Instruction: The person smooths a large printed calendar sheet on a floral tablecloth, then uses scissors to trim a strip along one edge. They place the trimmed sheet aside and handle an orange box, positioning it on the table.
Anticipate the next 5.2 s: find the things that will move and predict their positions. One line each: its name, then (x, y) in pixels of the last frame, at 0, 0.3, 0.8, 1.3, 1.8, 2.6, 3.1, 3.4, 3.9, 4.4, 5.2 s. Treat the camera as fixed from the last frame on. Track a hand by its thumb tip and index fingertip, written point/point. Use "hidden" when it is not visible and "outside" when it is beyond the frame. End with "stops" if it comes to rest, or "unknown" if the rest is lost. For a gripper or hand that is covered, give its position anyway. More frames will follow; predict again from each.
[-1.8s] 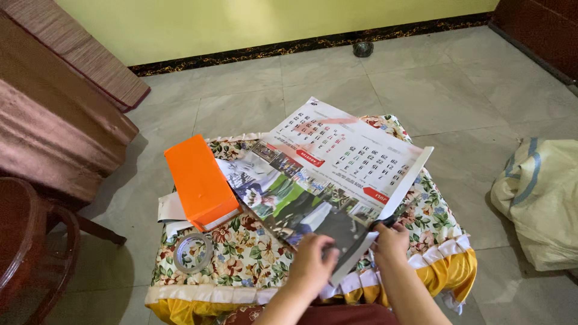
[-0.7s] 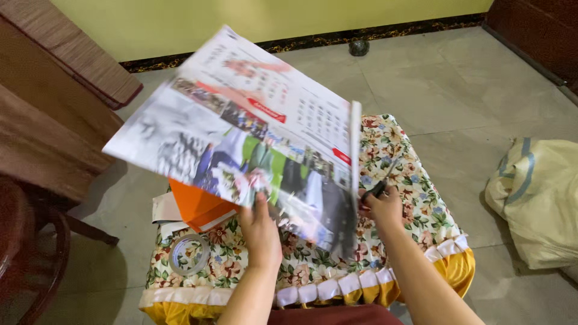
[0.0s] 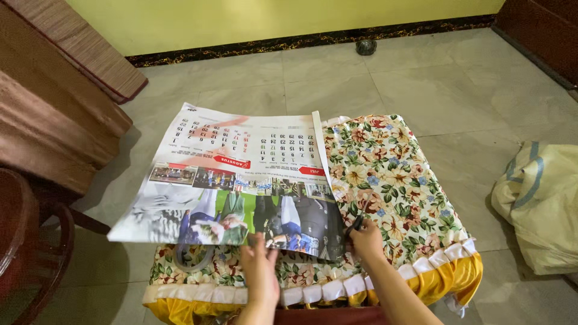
large printed calendar sheet: (239, 175) (246, 170) (249, 167) (248, 159) (249, 158) (258, 159) (270, 160) (265, 161) (266, 159) (266, 154) (269, 156)
black-handled scissors: (359, 218) (362, 220) (365, 223) (356, 264) (357, 268) (358, 259) (373, 257) (369, 256) (375, 264) (377, 252) (364, 238)
left hand: (258, 235)/(261, 238) (323, 245)/(322, 248) (340, 246)/(333, 234) (336, 227)/(330, 220) (328, 227)/(327, 230) (338, 232)/(337, 238) (360, 237)/(368, 219) (347, 239)/(358, 224) (347, 239)/(332, 242) (337, 213)/(342, 216) (331, 217)/(342, 220)
right hand: (348, 229)/(352, 224) (350, 228)/(352, 221) (356, 227)/(357, 223) (348, 273)/(356, 272) (355, 286)/(365, 275) (355, 279)/(377, 275) (369, 273)/(390, 263) (364, 277)/(386, 265) (371, 286)/(391, 276) (391, 265)/(375, 262) (383, 252)/(354, 254)

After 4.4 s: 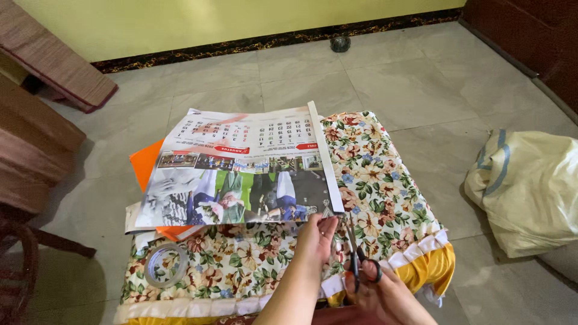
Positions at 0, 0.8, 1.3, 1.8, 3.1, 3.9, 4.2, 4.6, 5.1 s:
large printed calendar sheet: (244, 159) (244, 161) (259, 164) (253, 165) (295, 125) (283, 118) (290, 136) (263, 140) (263, 180)
black-handled scissors: (357, 252) (339, 239) (356, 246) (349, 249) (333, 247) (322, 238) (319, 218) (336, 207) (363, 187)
left hand: (318, 214)/(323, 217) (311, 219)/(321, 221) (335, 227)/(336, 229) (330, 230)/(332, 233) (332, 200)/(340, 178) (283, 239)/(288, 221) (272, 241)/(290, 226) (279, 241)/(297, 250) (233, 207)/(236, 195)
right hand: (370, 264)/(355, 262) (358, 253)/(331, 256) (368, 258)/(348, 259) (362, 259)/(343, 257) (334, 275)/(325, 256) (305, 226)/(290, 229) (299, 238)/(289, 217) (320, 215)/(333, 200) (341, 197)/(367, 181)

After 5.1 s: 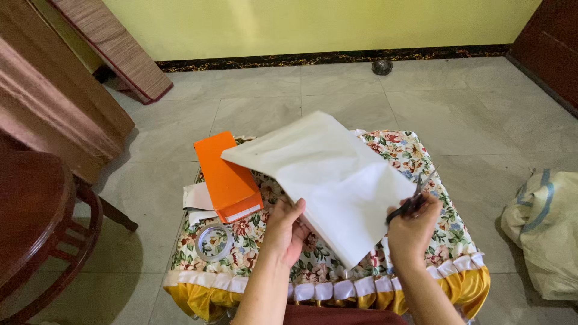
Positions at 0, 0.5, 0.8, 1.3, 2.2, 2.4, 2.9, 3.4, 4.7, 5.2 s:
large printed calendar sheet: (323, 181) (380, 181) (362, 205) (376, 205) (385, 208) (382, 205) stops
black-handled scissors: (415, 200) (416, 229) (391, 248) (392, 259) (352, 259) (335, 293) (322, 309) (328, 302) (331, 266) (331, 269)
left hand: (300, 200)/(297, 191) (311, 223)/(288, 198) (304, 242)/(292, 229) (293, 214)/(282, 188) (312, 272)/(304, 259) (310, 257)/(302, 244) (306, 259)/(299, 249) (311, 253)/(303, 243) (321, 226)/(312, 216) (319, 229)/(309, 220)
right hand: (391, 207)/(419, 195) (403, 237)/(426, 224) (388, 267)/(402, 253) (389, 280)/(403, 265) (344, 267)/(342, 276) (337, 293)/(331, 301) (333, 296)/(329, 306) (334, 301)/(334, 312) (328, 274)/(325, 291) (325, 277)/(326, 296)

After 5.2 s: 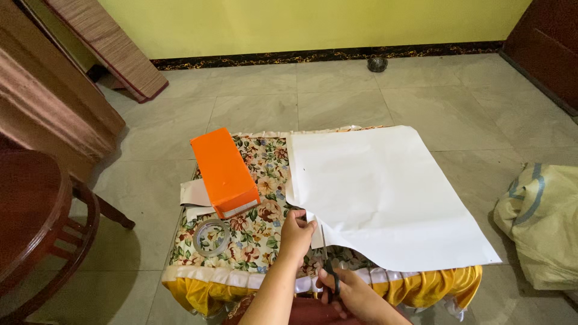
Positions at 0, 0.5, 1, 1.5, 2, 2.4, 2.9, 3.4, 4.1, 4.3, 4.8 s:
black-handled scissors: (326, 261) (325, 262) (325, 264) (324, 266) (322, 261) (321, 266) (321, 275) (321, 274) (330, 266) (327, 267) (323, 265)
left hand: (315, 223)/(305, 214) (313, 223)/(303, 215) (312, 232)/(303, 222) (310, 238)/(303, 231) (310, 241)/(305, 236) (308, 243)/(304, 238) (303, 239)/(300, 235) stops
right hand: (321, 269)/(321, 288) (320, 275)/(327, 296) (320, 277)/(324, 296) (319, 274)/(322, 294) (318, 269)/(321, 289) (314, 274)/(319, 293) (313, 279)/(318, 301) (314, 280)/(318, 298) (334, 269)/(338, 296) (329, 267)/(333, 294) (320, 263)/(322, 286)

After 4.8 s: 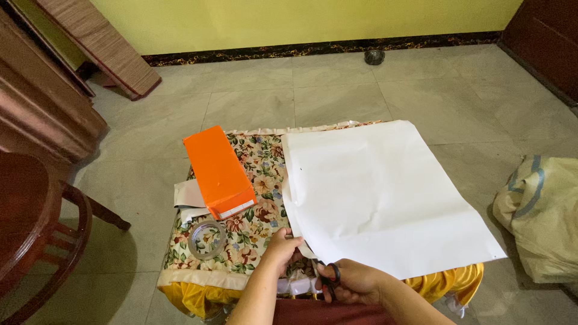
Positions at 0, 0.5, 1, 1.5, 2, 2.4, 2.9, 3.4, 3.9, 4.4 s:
black-handled scissors: (321, 265) (313, 260) (314, 260) (311, 262) (311, 259) (312, 253) (312, 252) (311, 250) (313, 247) (313, 242)
right hand: (318, 264)/(320, 287) (311, 268)/(318, 285) (308, 268)/(315, 285) (305, 270)/(310, 284) (305, 267)/(311, 283) (309, 259)/(311, 275) (307, 259)/(311, 274) (306, 259)/(308, 270) (308, 251)/(303, 261) (307, 245)/(305, 259)

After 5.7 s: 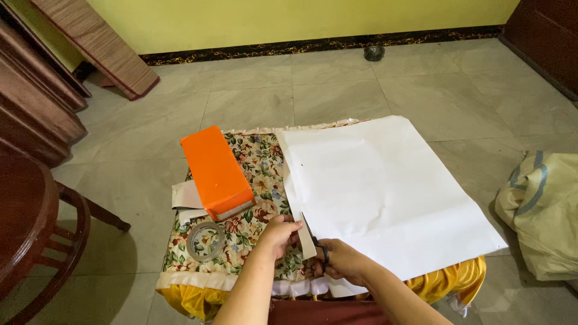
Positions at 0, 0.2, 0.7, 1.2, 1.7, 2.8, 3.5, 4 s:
black-handled scissors: (313, 237) (315, 239) (314, 234) (318, 232) (319, 230) (314, 217) (315, 215) (314, 221)
left hand: (302, 221)/(300, 221) (302, 220)/(300, 219) (300, 222)/(300, 219) (292, 193)/(292, 196) (293, 197)/(292, 199) (299, 200)/(299, 202) (302, 199)/(302, 201) (291, 176)/(287, 171)
right hand: (309, 250)/(309, 260) (309, 256)/(303, 255) (307, 241)/(307, 250) (304, 240)/(302, 246) (305, 238)/(303, 244) (311, 229)/(304, 231) (310, 228)/(307, 230) (308, 233)/(306, 237)

